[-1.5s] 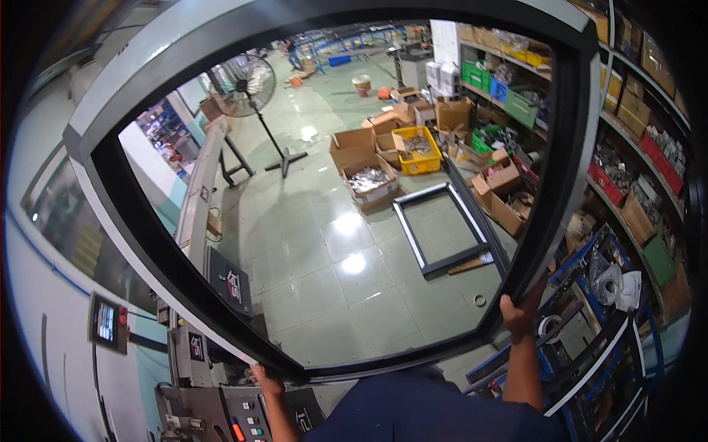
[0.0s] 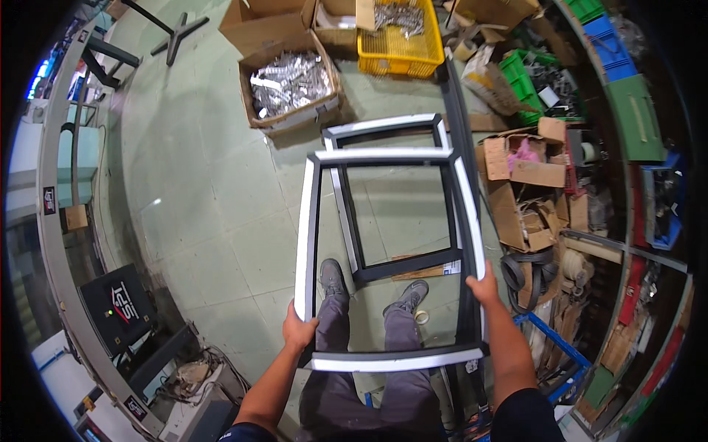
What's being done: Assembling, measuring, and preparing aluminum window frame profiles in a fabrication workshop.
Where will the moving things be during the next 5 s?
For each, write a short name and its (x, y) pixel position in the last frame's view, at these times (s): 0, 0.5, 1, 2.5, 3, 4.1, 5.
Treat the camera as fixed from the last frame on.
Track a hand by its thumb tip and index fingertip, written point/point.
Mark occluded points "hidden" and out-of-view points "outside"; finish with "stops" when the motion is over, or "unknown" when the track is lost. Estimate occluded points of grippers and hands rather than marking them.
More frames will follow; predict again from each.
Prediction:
small black aluminum window frame with white film: (392, 256) (395, 208) (396, 209) stops
left hand: (311, 321)/(290, 302) (343, 263)/(330, 252) (349, 261)/(335, 249) (307, 275)/(300, 264) outside outside outside
right hand: (465, 279)/(480, 258) (461, 209)/(470, 192) (454, 216)/(465, 202) (358, 411)/(368, 400) outside outside outside

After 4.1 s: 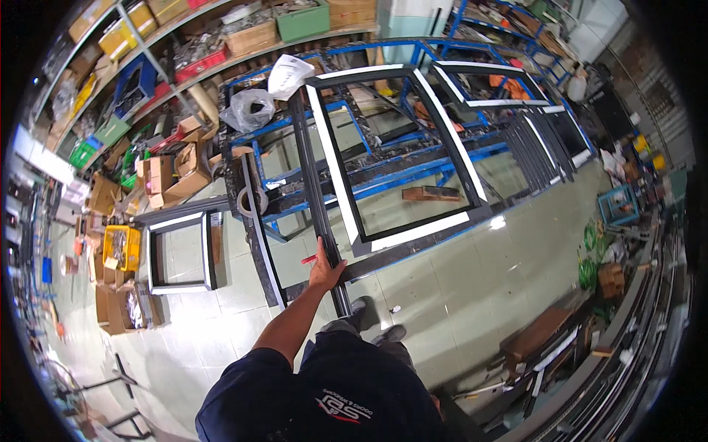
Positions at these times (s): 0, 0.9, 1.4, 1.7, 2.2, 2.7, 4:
thin gray aluminum profile strip: (258, 230) (259, 229) (264, 221) (305, 173) (323, 162) (288, 198) (293, 224)
left hand: (345, 265)/(320, 239) (290, 301)/(276, 305) (301, 291)/(298, 300) (334, 249)/(327, 259) (342, 216)/(333, 223) (306, 277)/(304, 293) outside
right hand: (413, 398)/(417, 391) (453, 316)/(452, 316) (446, 297)/(447, 292) (433, 277)/(432, 273) (480, 284)/(482, 286) (466, 269)/(463, 269) (406, 324)/(406, 314)

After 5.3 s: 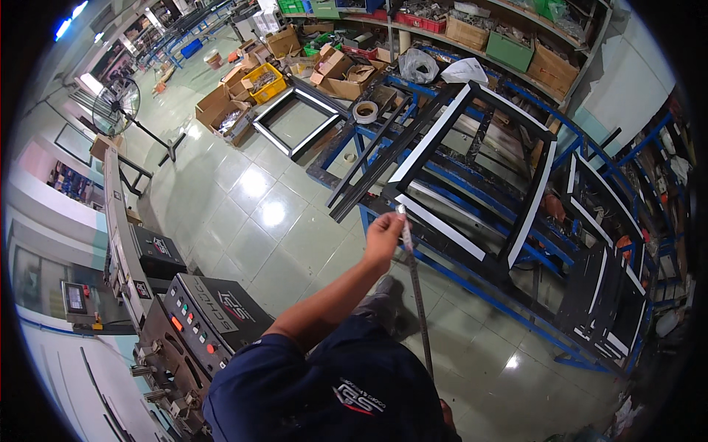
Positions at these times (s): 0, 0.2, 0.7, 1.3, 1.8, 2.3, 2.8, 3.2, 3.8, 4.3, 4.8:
yellow tape measure: hidden hidden (428, 358) (442, 349) (444, 345) (437, 349) (438, 343) (435, 343) (429, 341) (469, 312) (470, 314)
left hand: (399, 218)/(405, 221) (463, 251)/(460, 255) (508, 227)/(502, 222) (520, 199)/(525, 185) (522, 196)/(525, 184) (515, 188)/(512, 184) (522, 188)/(524, 179) (523, 189)/(525, 181) (524, 179)/(521, 174) (531, 180)/(531, 175) (532, 177)/(532, 174)
right hand: (432, 403)/(432, 397) (428, 394)/(426, 390) (420, 356)/(428, 354) (441, 348)/(443, 343) (445, 340)/(440, 341) (434, 350)/(437, 345) (441, 341)/(433, 342) (438, 340)/(432, 341) (426, 337)/(431, 334) (465, 312)/(475, 298) (466, 313)/(473, 297)

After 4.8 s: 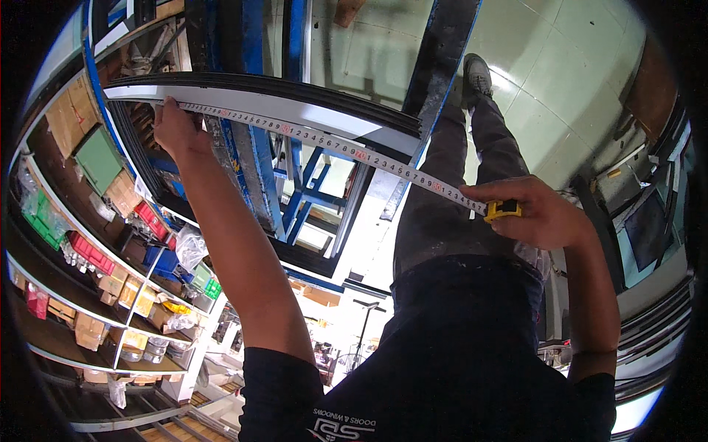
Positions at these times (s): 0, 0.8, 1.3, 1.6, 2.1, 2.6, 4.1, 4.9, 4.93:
yellow tape measure: (503, 210) (505, 207) (506, 207) (506, 208) (506, 208) (510, 212) (519, 216) stops
left hand: (168, 99)/(168, 90) (168, 100)/(153, 91) (166, 101)/(162, 93) stops
right hand: (500, 230)/(466, 189) (508, 230)/(465, 190) (508, 229)/(466, 190) (504, 229)/(466, 191) (502, 225)/(465, 189) (503, 224)/(466, 189) (502, 215)/(468, 196) stops

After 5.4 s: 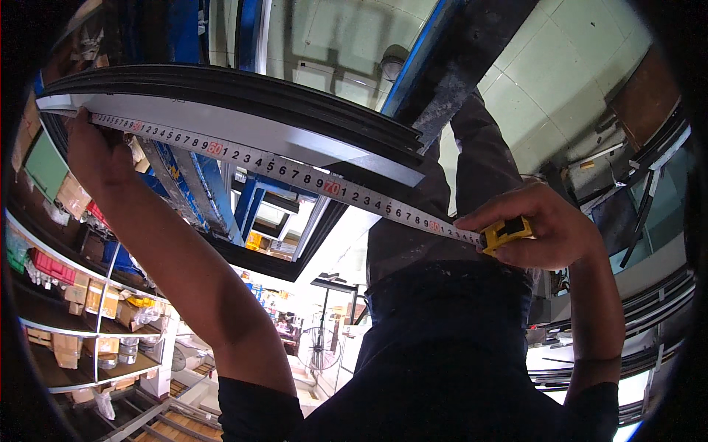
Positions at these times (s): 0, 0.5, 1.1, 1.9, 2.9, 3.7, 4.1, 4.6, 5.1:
yellow tape measure: (507, 234) (493, 256) (424, 260) (480, 327) stops
left hand: (81, 111)/(91, 98) (167, 155)/(164, 142) (403, 320)/(392, 293) (475, 323)/(481, 324) (511, 296)/(519, 286) (517, 292)/(518, 280) stops
right hand: (504, 263)/(468, 228) (480, 268)/(452, 185) (394, 273)/(371, 243) (438, 337)/(437, 331) (455, 372)/(455, 378) stops

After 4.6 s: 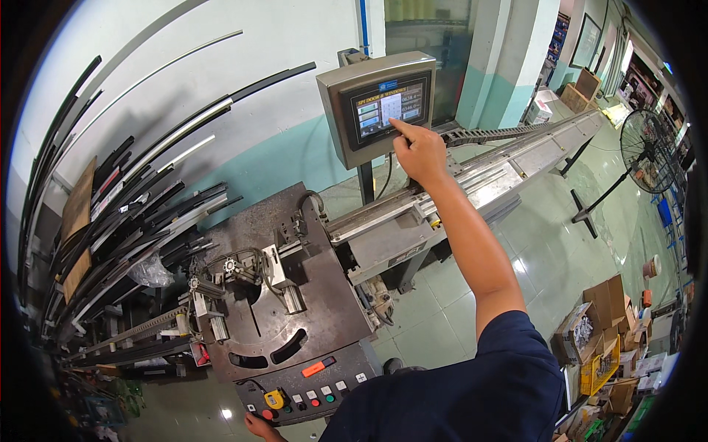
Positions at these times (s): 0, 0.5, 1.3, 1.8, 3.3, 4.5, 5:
yellow tape measure: (273, 399) (273, 399) (273, 399) (273, 399) outside outside outside
left hand: (244, 412)/(247, 411) (244, 412)/(247, 412) (245, 412)/(248, 411) (245, 412)/(246, 411) outside outside outside
right hand: (401, 137)/(393, 121) (402, 136)/(392, 120) (408, 135)/(403, 113) (404, 135)/(397, 113) outside outside outside

